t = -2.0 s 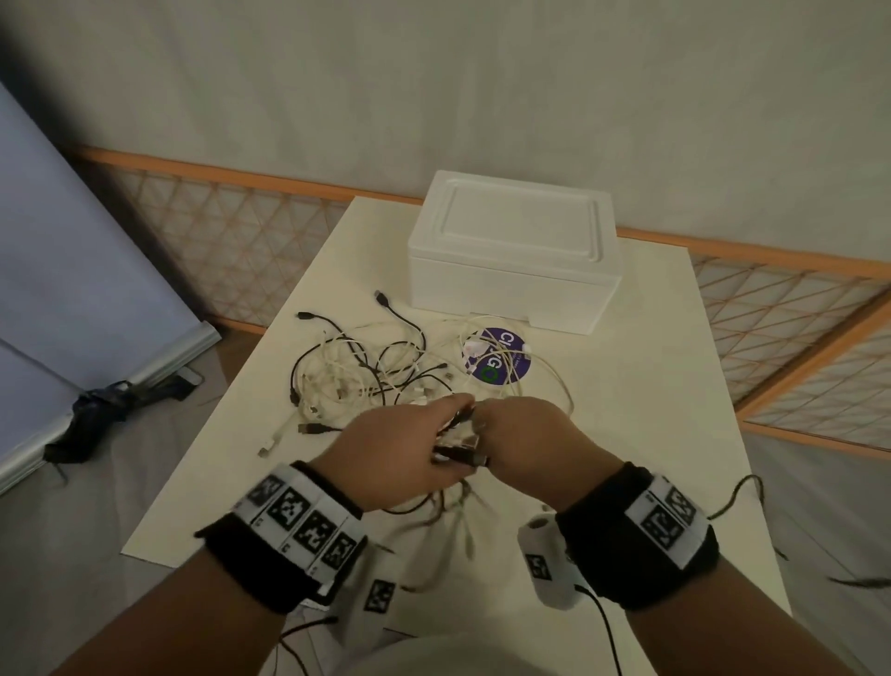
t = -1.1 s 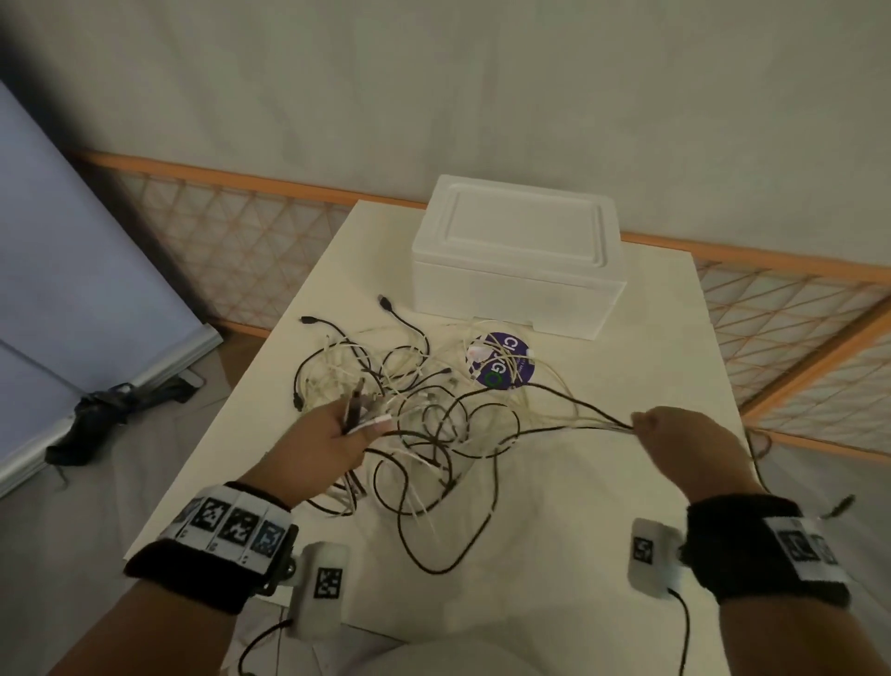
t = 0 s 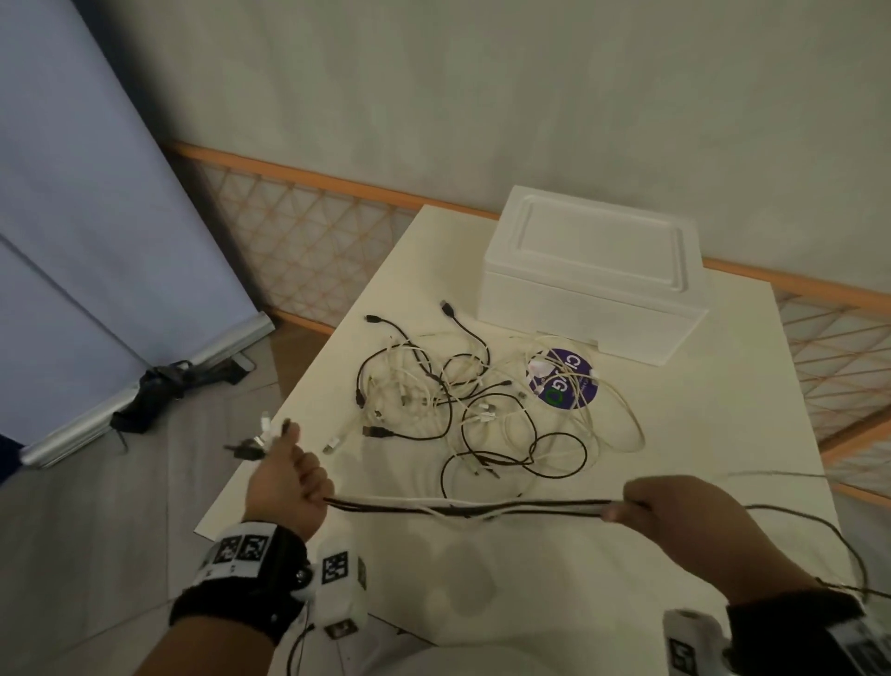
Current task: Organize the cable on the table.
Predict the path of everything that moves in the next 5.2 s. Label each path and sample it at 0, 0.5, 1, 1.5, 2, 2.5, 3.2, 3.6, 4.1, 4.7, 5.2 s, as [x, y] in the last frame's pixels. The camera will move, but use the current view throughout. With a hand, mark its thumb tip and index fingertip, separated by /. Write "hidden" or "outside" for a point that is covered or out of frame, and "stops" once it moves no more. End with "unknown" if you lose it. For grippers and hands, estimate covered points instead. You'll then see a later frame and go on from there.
bundle of black and white USB cables: [432, 509] [376, 513] [375, 503] [391, 479] [449, 456] [485, 442] [443, 464] [429, 465] [500, 457] [495, 459] [530, 464]
left hand: [302, 426]/[290, 463] [325, 424]/[326, 450] [376, 405]/[370, 430] [403, 400]/[386, 421] [458, 375]/[481, 380] [490, 350]/[503, 357] [454, 356]/[461, 371] [447, 343]/[461, 358] [548, 392]/[536, 394] [486, 383]/[467, 390] [525, 397]/[524, 395]
right hand: [602, 502]/[652, 522] [479, 446]/[479, 452] [467, 452]/[480, 448] [455, 433]/[461, 438] [470, 391]/[467, 400] [521, 403]/[515, 407] [507, 393]/[512, 407] [531, 407]/[516, 406] [557, 343]/[538, 345] [795, 296]/[760, 276] [553, 392]/[549, 397]

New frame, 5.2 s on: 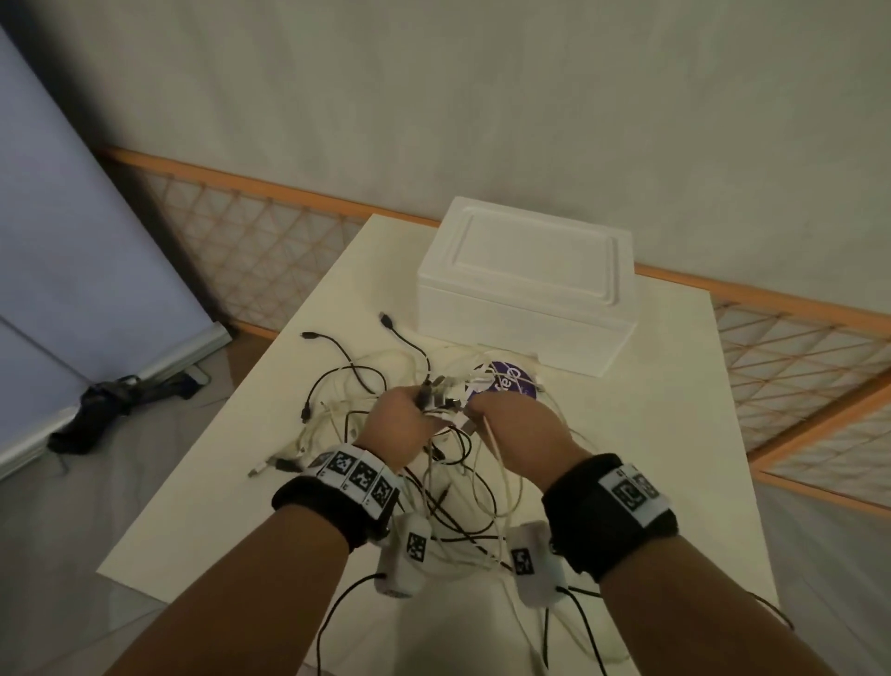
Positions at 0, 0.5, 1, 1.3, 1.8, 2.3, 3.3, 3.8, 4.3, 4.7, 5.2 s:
bundle of black and white USB cables: [448, 488] [425, 487] [405, 523] [398, 519] [386, 539] [395, 521] [486, 497] [467, 471] [405, 574] [343, 565] [298, 560]
left hand: [448, 417]/[445, 416] [414, 396]/[396, 398] [400, 416]/[390, 435] [399, 435]/[378, 468] [374, 410]/[368, 445] [163, 445]/[169, 474] [492, 514]/[484, 525] [408, 474]/[387, 501] [406, 450]/[385, 484] [360, 447]/[376, 473] [130, 458]/[117, 507]
right hand: [471, 413]/[470, 417] [595, 340]/[594, 375] [537, 475]/[544, 418] [403, 455]/[419, 424] [351, 524]/[361, 495] [602, 528]/[591, 527] [525, 501]/[530, 492] [613, 509]/[619, 513] [526, 444]/[541, 383] [272, 477]/[322, 363] [438, 582]/[491, 569]

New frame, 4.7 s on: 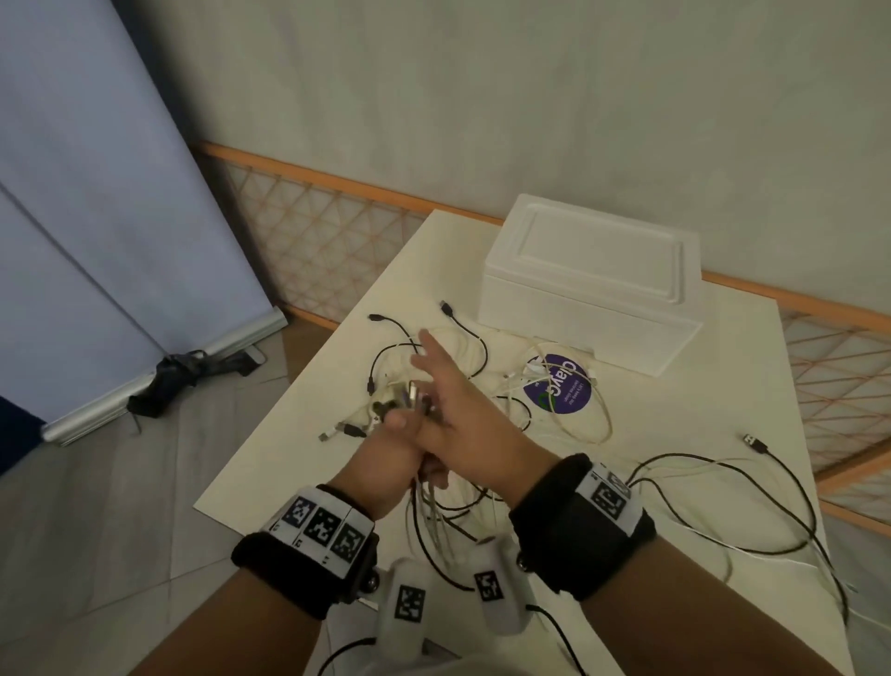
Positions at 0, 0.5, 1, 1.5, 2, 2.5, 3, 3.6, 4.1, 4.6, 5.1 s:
bundle of black and white USB cables: [429, 509] [378, 509] [364, 525] [356, 501] [402, 447] [380, 427] [409, 446] [381, 437] [398, 477] stops
left hand: [443, 410]/[455, 435] [235, 407]/[227, 446] [285, 438]/[289, 441] [335, 402]/[320, 420] [398, 360]/[403, 370] [288, 336]/[274, 354] [325, 349]/[318, 366] [323, 336]/[310, 364] [403, 435]/[392, 429] [414, 410]/[394, 419] [418, 416]/[407, 425]
right hand: [378, 422]/[416, 331] [503, 543]/[553, 538] [521, 445]/[496, 426] [424, 415]/[437, 411] [403, 395]/[414, 384] [543, 347]/[540, 355] [608, 486]/[638, 482] [439, 475]/[435, 457] [396, 390]/[392, 389] [400, 373]/[381, 366] [378, 366]/[367, 362]

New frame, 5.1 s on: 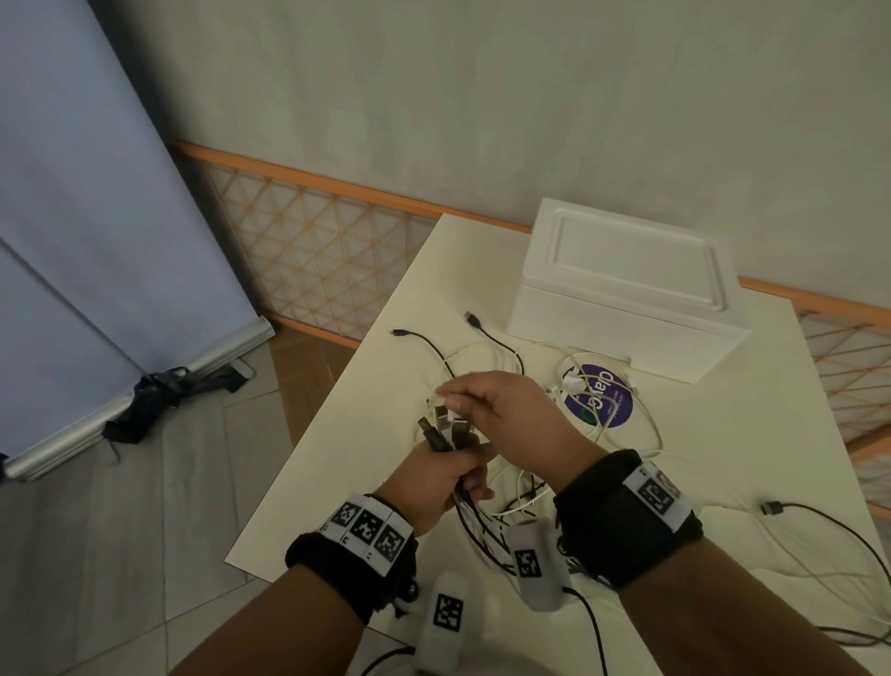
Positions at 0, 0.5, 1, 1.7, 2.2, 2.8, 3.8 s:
bundle of black and white USB cables: [476, 518] [443, 486] [460, 564] [435, 566] [458, 481] [459, 464] [532, 485]
left hand: [490, 449]/[482, 461] [378, 378]/[384, 430] [338, 471]/[342, 502] [431, 458]/[421, 465] [444, 384]/[449, 379] [407, 323]/[397, 344] [550, 387]/[537, 391]
right hand: [449, 398]/[433, 393] [462, 516]/[465, 502] [586, 552]/[620, 577] [467, 455]/[450, 419] [485, 379]/[482, 397] [529, 404]/[522, 411] [581, 306]/[568, 309]

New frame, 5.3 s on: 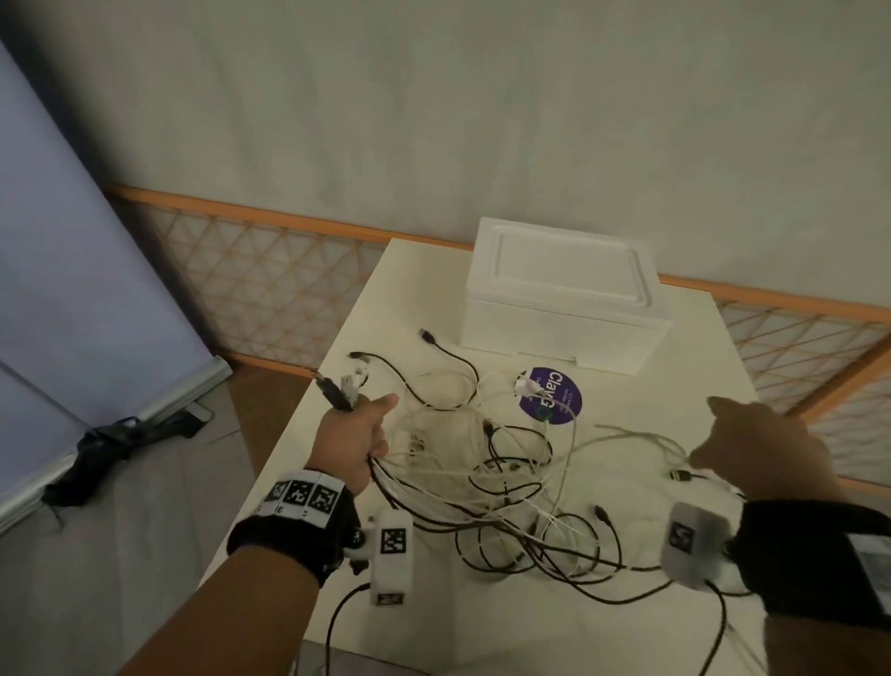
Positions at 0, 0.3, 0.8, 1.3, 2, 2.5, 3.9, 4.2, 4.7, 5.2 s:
bundle of black and white USB cables: [459, 516] [444, 487] [460, 500] [490, 530] [459, 536] [506, 598] [452, 664] [405, 617] [409, 528] [400, 484]
left hand: [393, 397]/[362, 416] [431, 369]/[423, 422] [288, 430]/[283, 465] [474, 441]/[475, 484] [311, 449]/[326, 500] [472, 490]/[469, 506] [383, 519]/[379, 542] [349, 505]/[365, 534] [405, 438]/[416, 441] [355, 387]/[360, 410]
right hand: [695, 452]/[705, 413] [427, 512]/[436, 450] [615, 500]/[631, 508] [515, 438]/[514, 398] [545, 560]/[550, 556] [592, 551]/[632, 551] [557, 519]/[552, 522] [438, 521]/[421, 515] [407, 453]/[399, 448] [489, 406]/[483, 410]

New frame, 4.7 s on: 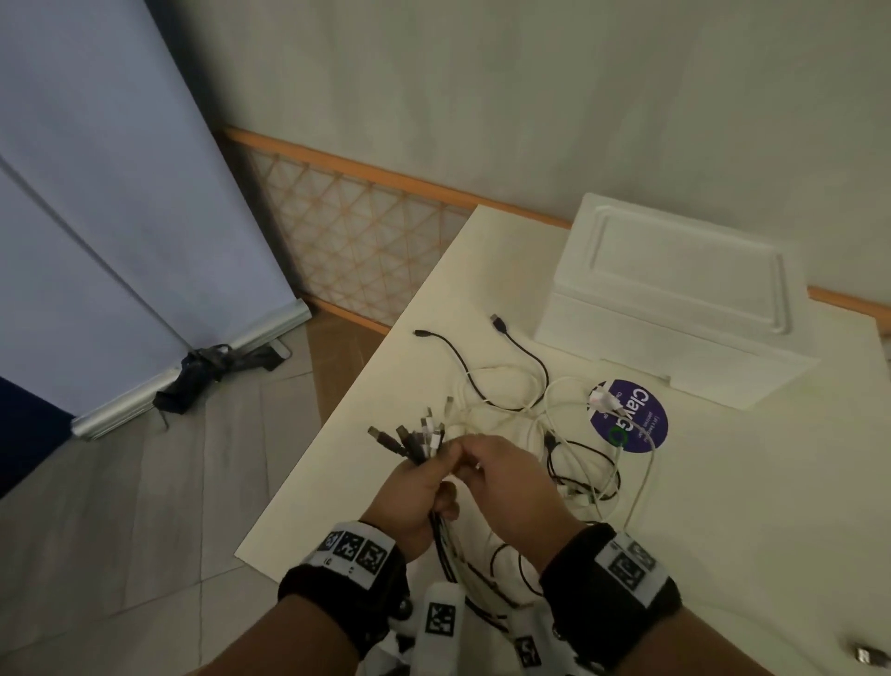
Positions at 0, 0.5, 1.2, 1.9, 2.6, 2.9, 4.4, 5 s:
bundle of black and white USB cables: [445, 544] [444, 497] [475, 495] [469, 526] [477, 503] [499, 526] [544, 597] [556, 598]
left hand: [457, 445]/[469, 451] [413, 380]/[413, 409] [508, 397]/[508, 399] [498, 422]/[502, 417] [444, 377]/[432, 432] [364, 388]/[363, 440] [566, 515]/[565, 534] [557, 494]/[560, 503]
right hand: [457, 462]/[449, 453] [558, 427]/[549, 429] [512, 431]/[513, 405] [527, 464]/[517, 454] [491, 529]/[493, 512] [621, 586]/[612, 556] [545, 475]/[519, 425] [495, 499]/[489, 461]

